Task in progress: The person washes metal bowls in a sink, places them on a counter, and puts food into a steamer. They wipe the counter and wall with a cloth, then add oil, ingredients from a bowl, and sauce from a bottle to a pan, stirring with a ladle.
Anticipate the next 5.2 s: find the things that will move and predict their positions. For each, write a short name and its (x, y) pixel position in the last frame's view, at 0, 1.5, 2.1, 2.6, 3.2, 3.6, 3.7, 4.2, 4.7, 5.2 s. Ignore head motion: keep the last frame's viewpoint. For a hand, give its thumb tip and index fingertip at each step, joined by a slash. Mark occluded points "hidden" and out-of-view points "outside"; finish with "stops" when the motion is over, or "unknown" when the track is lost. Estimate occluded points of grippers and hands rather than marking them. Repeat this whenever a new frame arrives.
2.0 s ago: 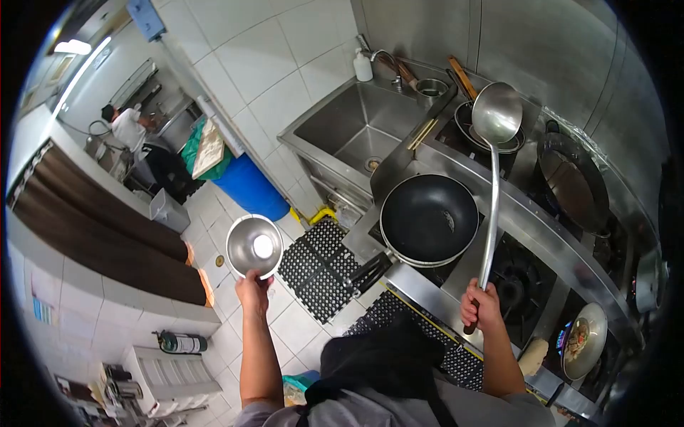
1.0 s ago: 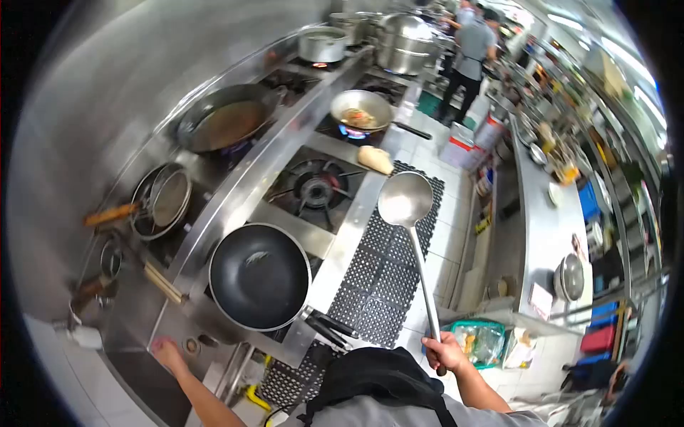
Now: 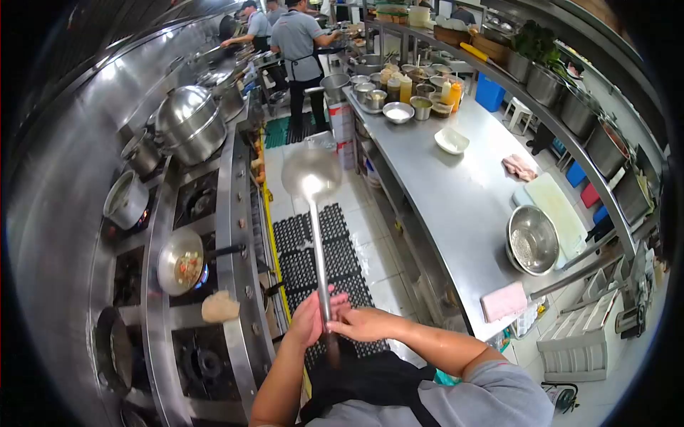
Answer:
long steel ladle: (317, 243) (289, 116) (303, 95) (308, 92) (310, 90) stops
small metal spoon: hidden hidden (380, 96) (382, 100) (388, 102) (383, 94) (374, 87) (368, 87) (374, 89) (372, 90)
left hand: (319, 296)/(336, 296) (286, 123)/(281, 123) (292, 100)/(288, 99) (297, 96)/(293, 95) (299, 94)/(295, 93) stops
right hand: (332, 325)/(342, 325) (369, 87)/(372, 88) (371, 85)/(373, 86) (379, 87)/(378, 90) (387, 88)/(385, 91) (382, 80)/(380, 82) (372, 74)/(371, 76) (364, 77)/(365, 78) (374, 77)/(372, 80) (372, 78)/(370, 81)

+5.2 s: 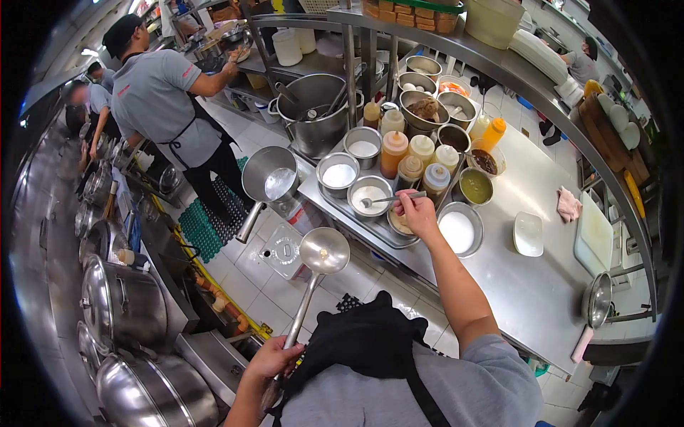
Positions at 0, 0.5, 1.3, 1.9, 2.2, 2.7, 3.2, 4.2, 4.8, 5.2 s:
long steel ladle: (302, 306) (302, 306) (302, 305) (300, 319) (346, 329) (456, 388) (466, 425) outside outside outside
dark sauce squeeze bottle with tan cap: (408, 174) (408, 174) (408, 174) (408, 174) (408, 174) (408, 174) (409, 168) hidden outside outside
right hand: (404, 194)/(397, 196) (411, 191)/(404, 193) (403, 196)/(399, 193) (378, 278)/(378, 289) (352, 351)/(350, 356) (438, 385)/(432, 389) (447, 426)/outside outside outside outside

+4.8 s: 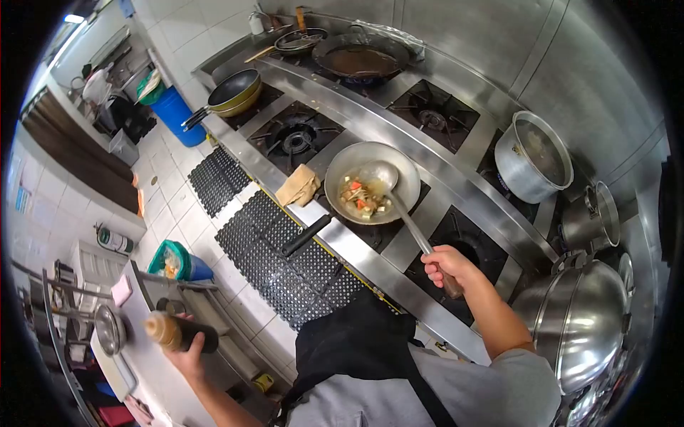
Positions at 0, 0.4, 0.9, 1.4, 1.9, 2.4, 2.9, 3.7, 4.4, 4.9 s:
long steel ladle: (409, 223) (404, 219) (385, 223) (385, 224) (396, 232) (406, 246) (392, 229) (390, 227) (393, 229) (391, 224)
dark sauce squeeze bottle with tan cap: (182, 334) (231, 237) (263, 188) (267, 185) (313, 171) (334, 169) (291, 181) (320, 170) (253, 203) (245, 220)
left hand: (200, 336)/(171, 316) (247, 249)/(230, 217) (269, 206)/(264, 173) (273, 204)/(269, 170) (304, 181)/(308, 161) (324, 181)/(326, 161) (297, 201)/(285, 173) (308, 177)/(314, 158) (265, 213)/(253, 190) (256, 230)/(244, 209)
right hand: (427, 258)/(431, 262) (417, 278)/(422, 282) (404, 294)/(411, 287) (409, 290)/(416, 285) (400, 304)/(401, 299) (407, 311)/(407, 307) (402, 277)/(407, 279) (402, 294)/(402, 290) (413, 281)/(417, 280) (417, 279)/(421, 278)

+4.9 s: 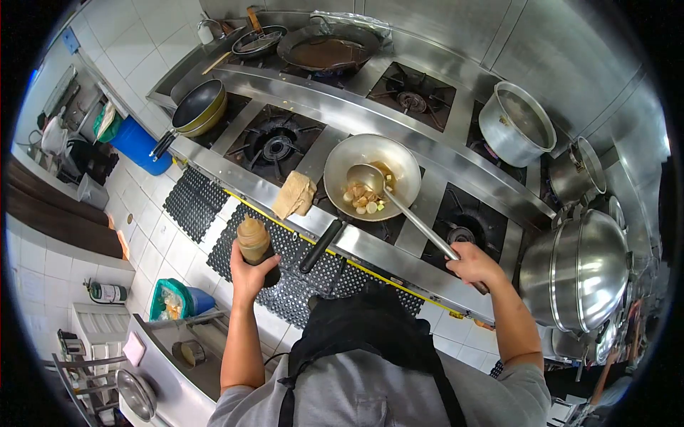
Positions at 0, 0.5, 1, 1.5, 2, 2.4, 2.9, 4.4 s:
long steel ladle: (413, 217) (413, 215) (419, 208) (432, 211) (432, 213) (422, 207) hidden hidden
dark sauce squeeze bottle with tan cap: (256, 248) (257, 252) (269, 241) (318, 202) (341, 185) (295, 270) outside hidden
left hand: (277, 257)/(256, 236) (278, 261)/(256, 238) (288, 253)/(268, 230) (319, 220)/(309, 194) (342, 202)/(332, 178) (319, 268)/(279, 253) outside outside
right hand: (451, 264)/(452, 262) (449, 262)/(451, 260) (444, 256)/(448, 249) (454, 274)/(454, 267) (457, 275)/(455, 270) (465, 246)/(464, 240) (459, 227)/(453, 217) (376, 240)/(360, 230)

